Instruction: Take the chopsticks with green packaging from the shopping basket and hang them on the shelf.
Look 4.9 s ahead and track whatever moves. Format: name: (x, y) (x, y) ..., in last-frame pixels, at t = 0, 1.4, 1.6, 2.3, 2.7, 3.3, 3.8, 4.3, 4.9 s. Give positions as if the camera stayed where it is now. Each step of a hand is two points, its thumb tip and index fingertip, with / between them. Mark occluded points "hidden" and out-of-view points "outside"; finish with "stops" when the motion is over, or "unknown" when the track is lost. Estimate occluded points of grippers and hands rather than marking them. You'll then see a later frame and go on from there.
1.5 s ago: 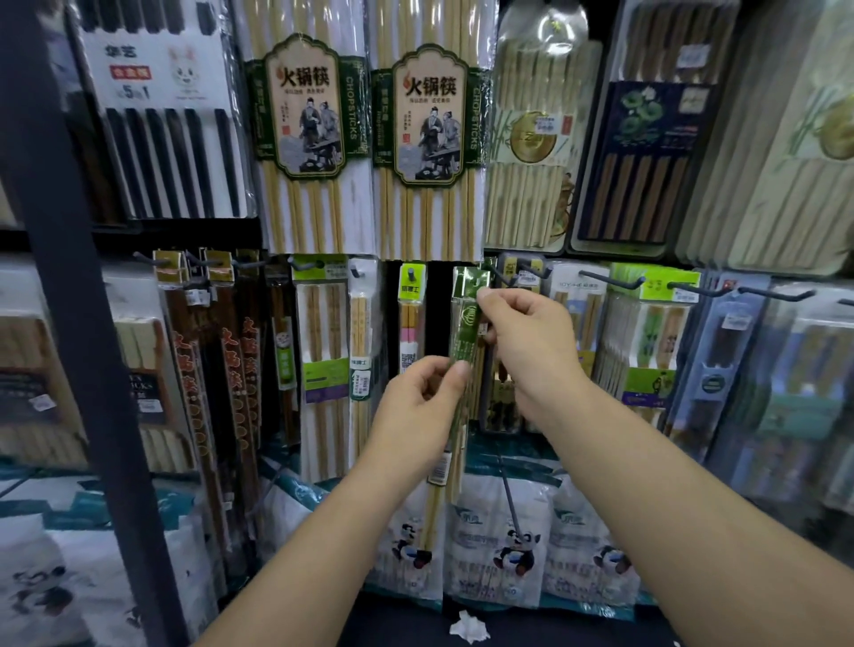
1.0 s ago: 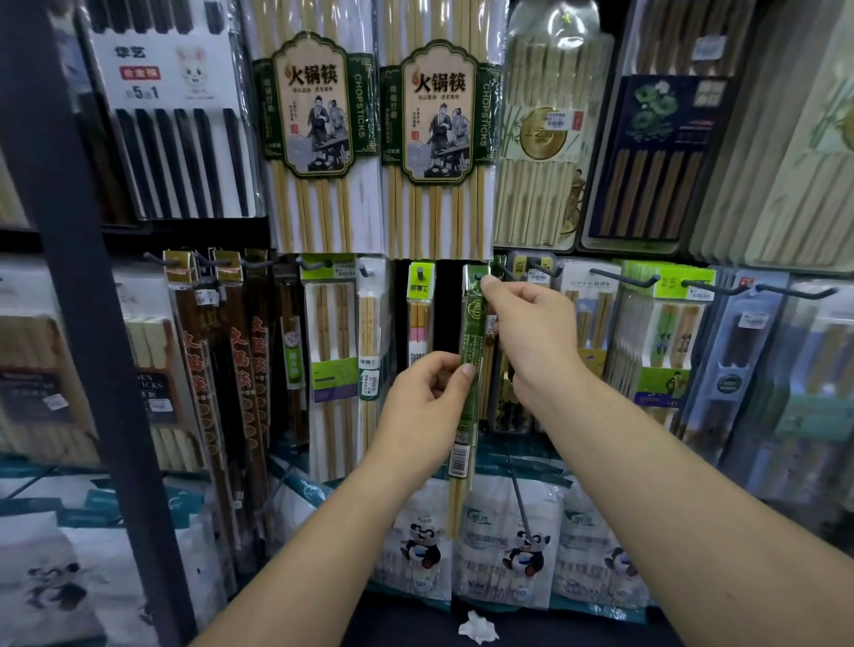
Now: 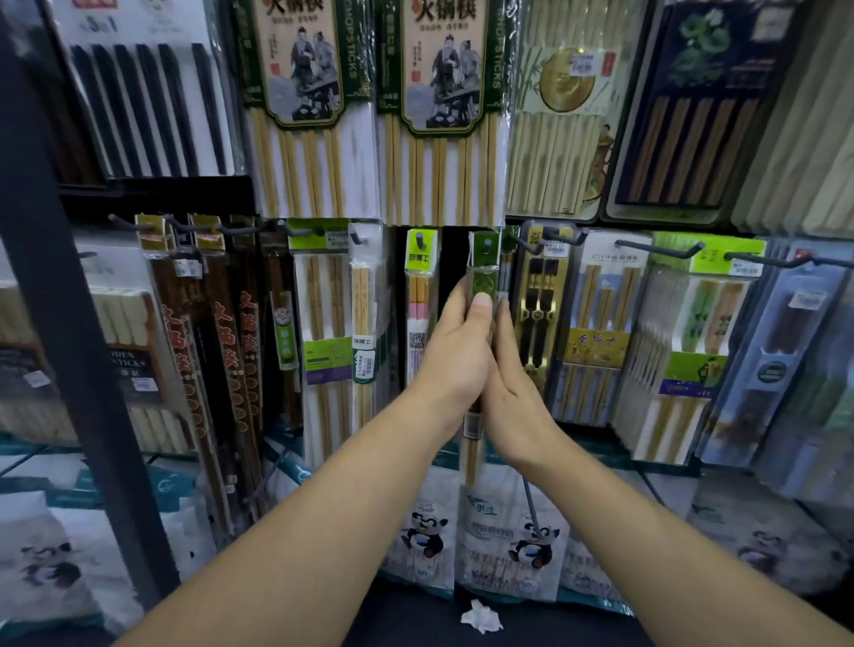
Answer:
left hand: (479, 296)/(472, 271) outside outside outside outside outside outside outside outside
right hand: (472, 338)/(499, 295) outside outside outside outside outside outside outside outside

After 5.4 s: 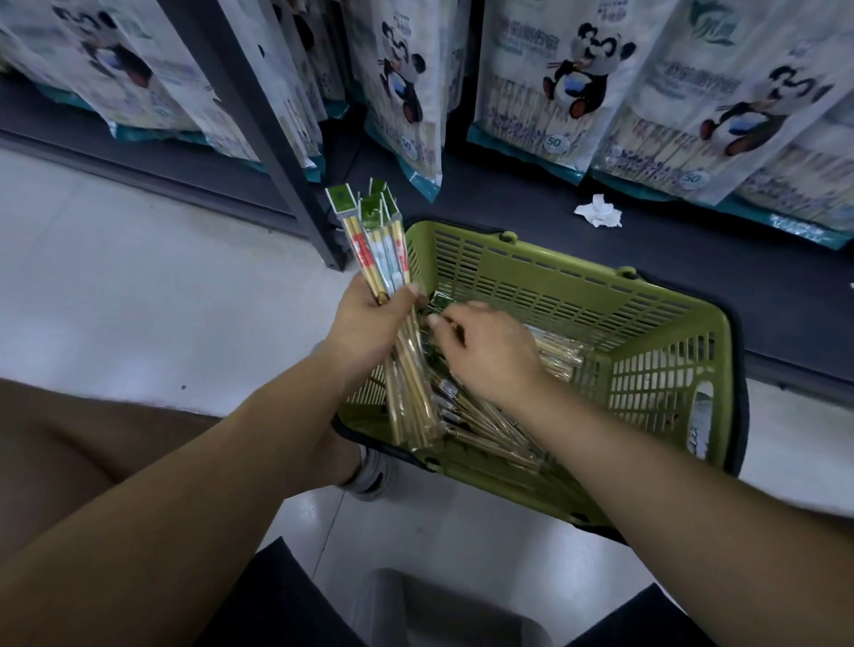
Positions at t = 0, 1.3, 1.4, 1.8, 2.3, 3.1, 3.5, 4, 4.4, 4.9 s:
green-topped chopstick pack with red label: (384, 313) (371, 311) (388, 305) (444, 271) outside hidden hidden hidden hidden hidden
green-topped chopstick pack with blue label: hidden (475, 349) (482, 324) (482, 253) hidden hidden hidden hidden hidden hidden
left hand: (411, 285)/(412, 284) (400, 272)/(397, 271) (417, 270)/(415, 270) (491, 232)/(509, 229) outside unknown
right hand: (433, 313)/(442, 329) (481, 363)/(486, 364) (480, 338)/(485, 342) (486, 260)/(508, 286) unknown

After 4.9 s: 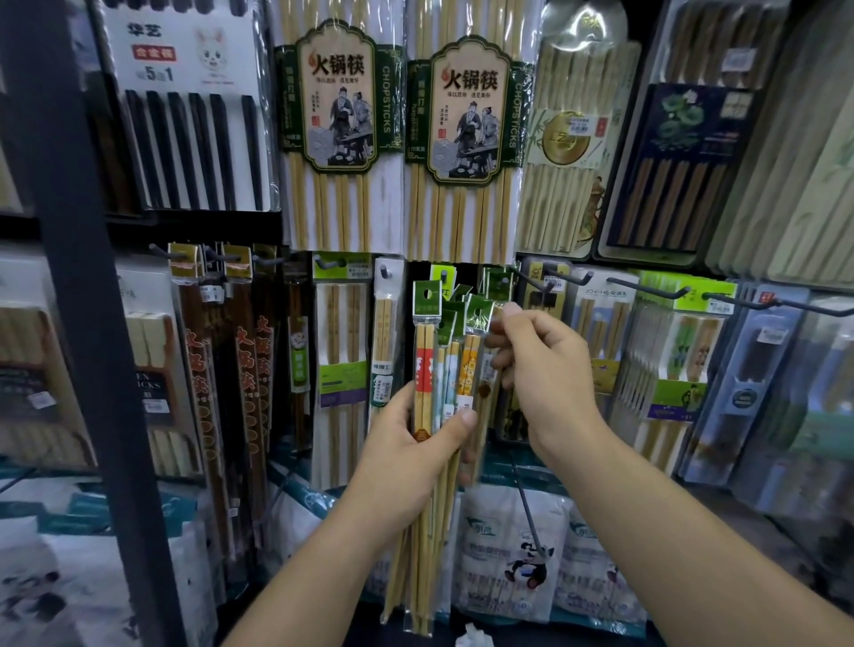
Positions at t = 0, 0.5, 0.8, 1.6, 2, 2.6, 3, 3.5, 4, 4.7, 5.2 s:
green-topped chopstick pack with red label: (422, 440) (419, 442) (402, 434) (406, 436) (411, 438) (409, 440) (406, 438) (397, 435) (403, 433) (404, 443) (429, 444)
green-topped chopstick pack with orange label: (456, 440) (459, 438) (498, 411) (481, 389) (485, 395) hidden hidden hidden hidden hidden hidden
green-topped chopstick pack with red label: hidden hidden (433, 438) (440, 435) (450, 439) (484, 409) (490, 404) (500, 399) (488, 405) hidden hidden
green-topped chopstick pack with blue label: hidden hidden hidden hidden hidden (434, 446) (430, 442) (438, 437) (482, 386) (477, 412) (489, 400)
left hand: (474, 405)/(464, 388) (468, 403)/(462, 383) (444, 398)/(438, 392) (449, 401)/(444, 397) (457, 406)/(456, 390) (446, 405)/(447, 406) (447, 400)/(446, 399) (447, 407)/(430, 406) (450, 396)/(448, 411) (422, 384)/(437, 392) (435, 392)/(439, 400)
right hand: (506, 308)/(487, 333) (484, 320)/(476, 332) (512, 295)/(502, 313) (513, 299)/(503, 321) (456, 336)/(455, 345) (515, 290)/(501, 325) (512, 286)/(506, 320) (514, 294)/(509, 330) (512, 297)/(500, 318) (507, 289)/(501, 321) (505, 294)/(510, 327)

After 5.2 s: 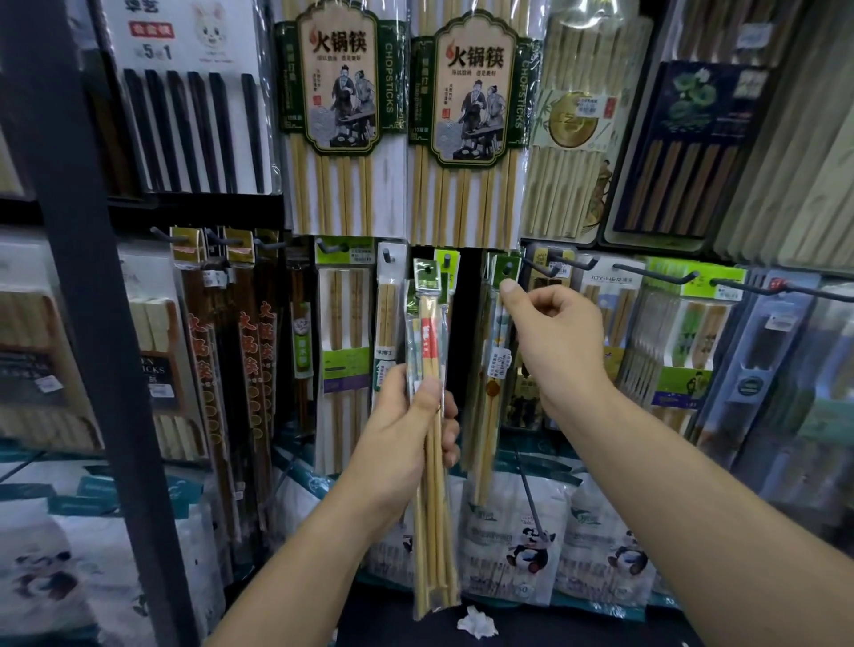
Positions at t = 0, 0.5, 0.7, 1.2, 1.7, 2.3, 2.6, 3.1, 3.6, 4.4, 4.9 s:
green-topped chopstick pack with red label: (432, 427) (445, 421) (453, 427) (498, 397) (492, 391) (485, 386) (485, 386) hidden hidden hidden hidden
green-topped chopstick pack with blue label: hidden hidden hidden (423, 440) (417, 435) (438, 437) (445, 436) (502, 413) (492, 386) (488, 410) hidden
green-topped chopstick pack with blue label: hidden hidden hidden hidden hidden (420, 430) (423, 430) (422, 427) (421, 421) (473, 397) (487, 398)
green-topped chopstick pack with blue label: hidden hidden hidden hidden hidden (436, 410) (441, 409) (410, 434) (407, 428) (423, 432) (414, 426)
green-topped chopstick pack with blue label: hidden hidden hidden hidden hidden (427, 430) (431, 430) (408, 434) (405, 431) (422, 435) (416, 426)
left hand: (438, 376)/(442, 385) (465, 382)/(454, 373) (466, 386)/(456, 381) (445, 373)/(428, 359) (420, 374)/(434, 385) (463, 379)/(445, 360) (463, 381)/(459, 372) (431, 372)/(416, 354) (430, 376)/(443, 364) (450, 378)/(462, 365) (447, 376)/(457, 372)
right hand: (509, 279)/(514, 312) (481, 298)/(471, 308) (481, 294)/(469, 307) (515, 269)/(503, 294) (515, 275)/(506, 300) (505, 295)/(481, 318) (477, 312)/(468, 331) (512, 280)/(504, 299) (517, 271)/(509, 314) (508, 278)/(495, 313) (513, 277)/(525, 315)

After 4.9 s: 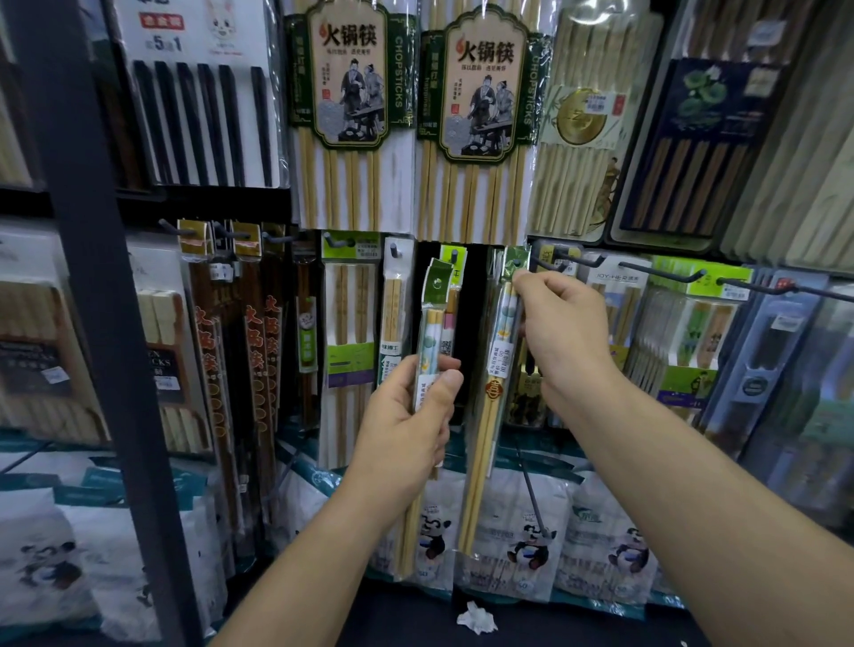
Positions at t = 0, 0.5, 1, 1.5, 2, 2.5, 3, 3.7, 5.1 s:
green-topped chopstick pack with blue label: (492, 394) (496, 375) (493, 393) hidden hidden hidden hidden hidden hidden
green-topped chopstick pack with blue label: (420, 420) (421, 418) (464, 406) (500, 390) (500, 388) hidden hidden hidden hidden
green-topped chopstick pack with blue label: (422, 420) (431, 425) (438, 419) (426, 419) (460, 415) (496, 395) (499, 392) (500, 390) (492, 345)
left hand: (454, 371)/(464, 367) (449, 369)/(459, 369) (465, 369)/(482, 374) (445, 373)/(470, 365) (470, 372)/(496, 351) (501, 351)/(506, 329) (500, 353)/(508, 335) (498, 358)/(504, 343) (492, 301)/(477, 289)
right hand: (520, 274)/(532, 312) (521, 279)/(533, 321) (508, 283)/(498, 300) (524, 268)/(525, 301) (510, 299)/(495, 320) (526, 269)/(521, 303) (529, 266)/(536, 307) (526, 270)/(527, 309) (508, 310)/(500, 294)

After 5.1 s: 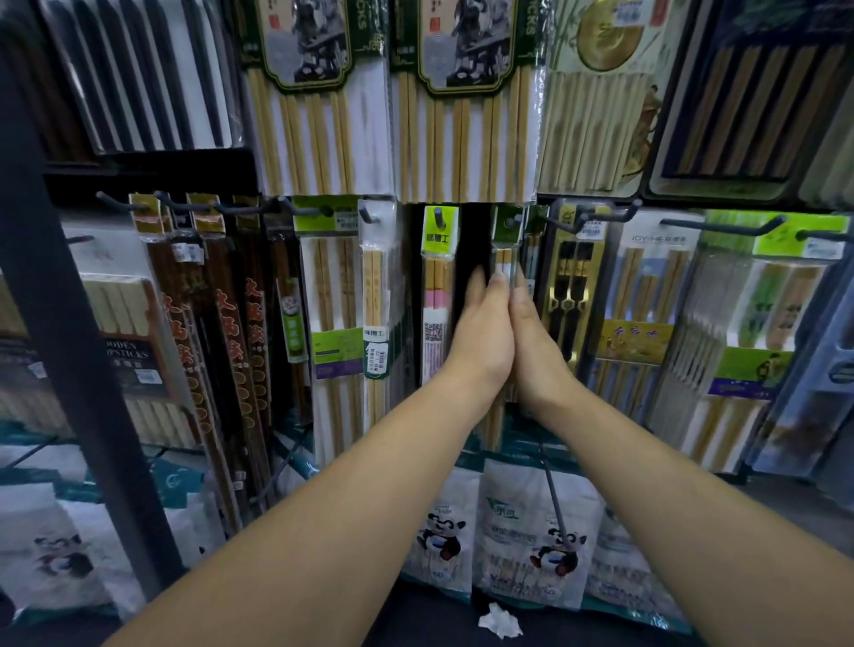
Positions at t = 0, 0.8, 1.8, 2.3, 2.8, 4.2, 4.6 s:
left hand: (497, 274)/(483, 261) outside outside outside outside outside outside
right hand: (517, 284)/(511, 266) outside outside outside outside outside outside

